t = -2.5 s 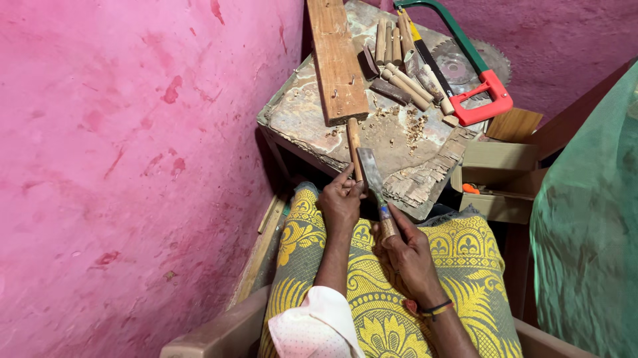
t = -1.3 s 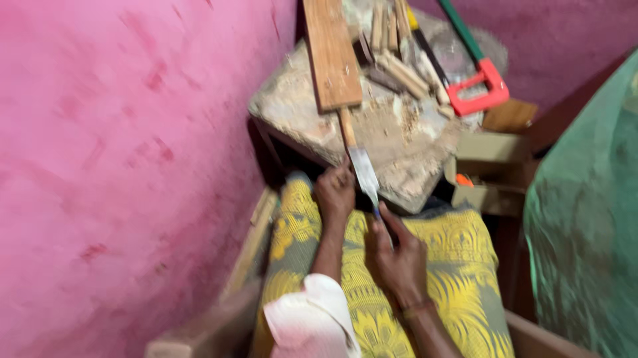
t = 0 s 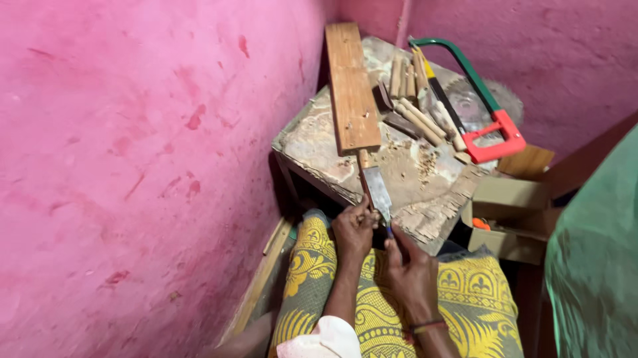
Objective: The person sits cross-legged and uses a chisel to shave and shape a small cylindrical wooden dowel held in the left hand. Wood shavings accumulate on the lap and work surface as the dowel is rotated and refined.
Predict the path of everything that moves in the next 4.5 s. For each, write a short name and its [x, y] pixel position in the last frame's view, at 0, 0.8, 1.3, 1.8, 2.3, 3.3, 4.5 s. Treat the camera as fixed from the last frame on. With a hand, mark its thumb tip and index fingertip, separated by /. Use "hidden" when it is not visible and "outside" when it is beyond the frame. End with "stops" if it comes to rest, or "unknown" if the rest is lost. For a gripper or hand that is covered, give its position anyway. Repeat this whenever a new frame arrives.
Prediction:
wide chisel with wooden handle: [386, 220] [386, 229] [384, 216] [384, 213] [386, 213] [383, 222] [380, 204]
light wooden dowel: [365, 169] [363, 174] [366, 183] stops
right hand: [390, 236]/[394, 221] [390, 248]/[396, 232] [387, 236]/[391, 221] [386, 233]/[391, 218] [389, 227]/[393, 214] [385, 240]/[389, 223] [383, 220]/[387, 208]

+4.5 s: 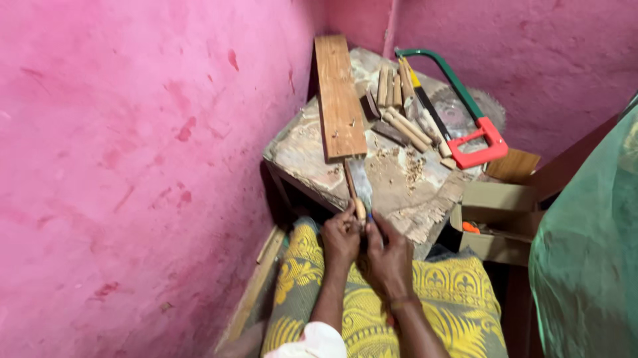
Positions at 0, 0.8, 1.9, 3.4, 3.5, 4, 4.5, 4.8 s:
wide chisel with wooden handle: [368, 211] [371, 221] [366, 212] [368, 219] [373, 239] [375, 244] [371, 241] [370, 231]
right hand: [371, 227]/[375, 215] [373, 238]/[377, 224] [369, 231]/[374, 219] [371, 234]/[374, 222] [375, 254]/[380, 237] [375, 253]/[380, 239] [374, 265]/[378, 249] [374, 253]/[377, 241]

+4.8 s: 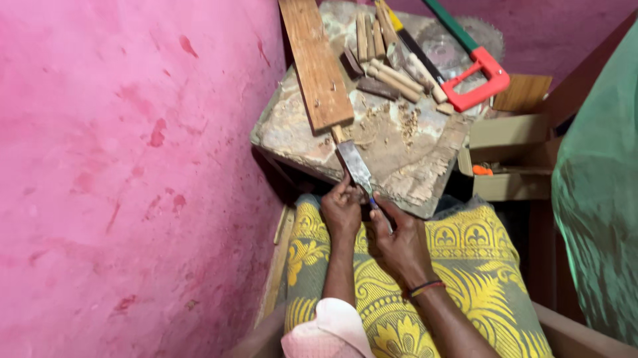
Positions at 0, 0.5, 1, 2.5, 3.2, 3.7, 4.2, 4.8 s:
wide chisel with wooden handle: [370, 195] [365, 182] [368, 187] [373, 202] [366, 190] [362, 186] [357, 179] [352, 180]
left hand: [358, 186]/[350, 168] [360, 188]/[350, 171] [359, 188]/[348, 170] [358, 191]/[345, 169] [355, 190]/[345, 171] [356, 187]/[345, 169] [352, 186]/[342, 167] [355, 189]/[335, 162]
right hand: [377, 216]/[379, 203] [373, 200]/[375, 189] [374, 203]/[377, 189] [378, 220]/[381, 206] [370, 201]/[372, 189] [365, 194]/[367, 183] [360, 188]/[362, 177] [358, 193]/[362, 179]

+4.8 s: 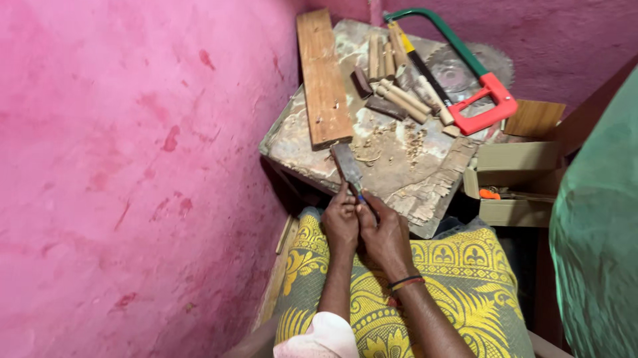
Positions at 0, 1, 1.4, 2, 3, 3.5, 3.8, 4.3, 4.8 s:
wide chisel with wooden handle: [358, 194] [392, 185] [409, 166] [438, 146] [441, 148] [454, 147] [451, 148] [482, 145] [495, 148]
light wooden dowel: [341, 171] [348, 170] [391, 176] [418, 167] [421, 167] [431, 165] [430, 166] [458, 163] [473, 163]
left hand: [361, 204]/[342, 176] [367, 185]/[346, 172] [393, 211]/[380, 182] [371, 165]/[334, 139] [305, 162]/[303, 145] [374, 166]/[336, 151] [369, 167]/[326, 156] [402, 170]/[359, 146] [410, 144]/[363, 120]
right hand: [363, 208]/[368, 194] [389, 208]/[391, 210] [389, 190]/[396, 191] [410, 175]/[414, 164] [412, 173]/[419, 167] [421, 169]/[426, 157] [419, 170]/[422, 156] [447, 168]/[451, 159] [471, 168]/[469, 163]

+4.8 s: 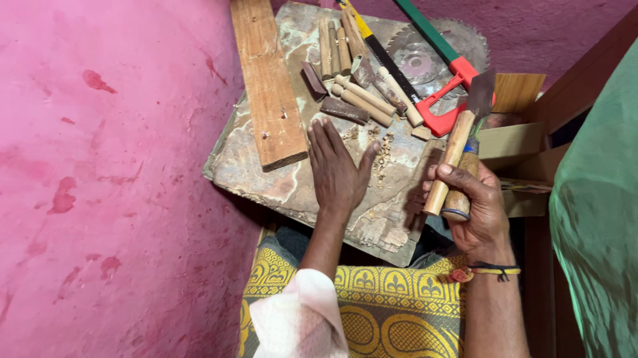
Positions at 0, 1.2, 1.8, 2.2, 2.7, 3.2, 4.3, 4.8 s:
wide chisel with wooden handle: [472, 142] [468, 145] [464, 147] [464, 147] [464, 149] [467, 147] [512, 150] [501, 145]
light wooden dowel: [449, 162] [442, 166] [439, 168] [438, 168] [438, 169] [441, 167] [485, 184] [476, 177]
pale carved wooden peg: [401, 96] [407, 91] [399, 84] [399, 82] [414, 89] [419, 87] stops
pile of wood shavings: [380, 151] [396, 134] [401, 152] [401, 152] [401, 152] [410, 141] [390, 151] [386, 153]
round-headed wooden peg: [366, 94] [360, 88] [348, 86] stops
small folded sandpaper piece: [389, 93] [390, 90] [370, 87] [375, 87] [382, 86] stops
left hand: [377, 143]/[321, 119] [404, 134]/[383, 113] [388, 114]/[386, 98] [393, 120]/[400, 101] [385, 140]/[390, 136] [422, 150]/[405, 123] [379, 169]/[345, 136] [420, 155]/[411, 133]
right hand: [446, 169]/[444, 161] [437, 172]/[438, 162] [433, 174]/[434, 164] [432, 174]/[434, 164] [431, 174]/[433, 164] [435, 173]/[437, 160] [485, 199]/[475, 172] [477, 191]/[470, 164]

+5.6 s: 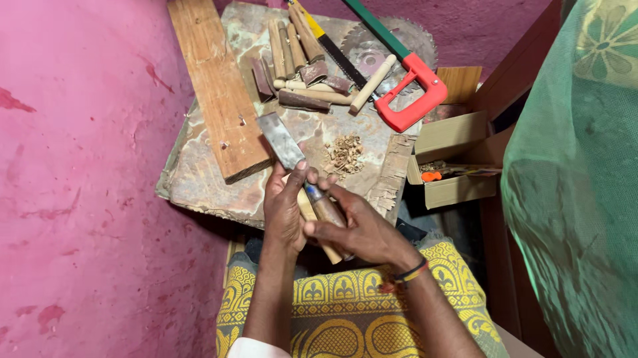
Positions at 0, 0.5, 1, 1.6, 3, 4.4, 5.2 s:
wide chisel with wooden handle: [308, 185] [294, 171] [293, 171] [297, 174] [311, 190] [321, 172] [320, 178]
light wooden dowel: [314, 221] [302, 204] [305, 203] [306, 205] [314, 222] [327, 207] [322, 212]
pile of wood shavings: [343, 155] [343, 155] [342, 150] hidden [463, 151] hidden hidden
left hand: [301, 160]/[304, 143] [286, 143]/[282, 124] [284, 146]/[279, 132] [288, 147]/[283, 142] [311, 161]/[305, 154] [315, 144]/[308, 136] [315, 150]/[310, 145]
right hand: [312, 224]/[313, 194] [364, 184]/[390, 173] [333, 171]/[363, 120] [328, 153]/[339, 147] [509, 113]/[498, 117] [360, 151]/[342, 126] [371, 162]/[357, 150]

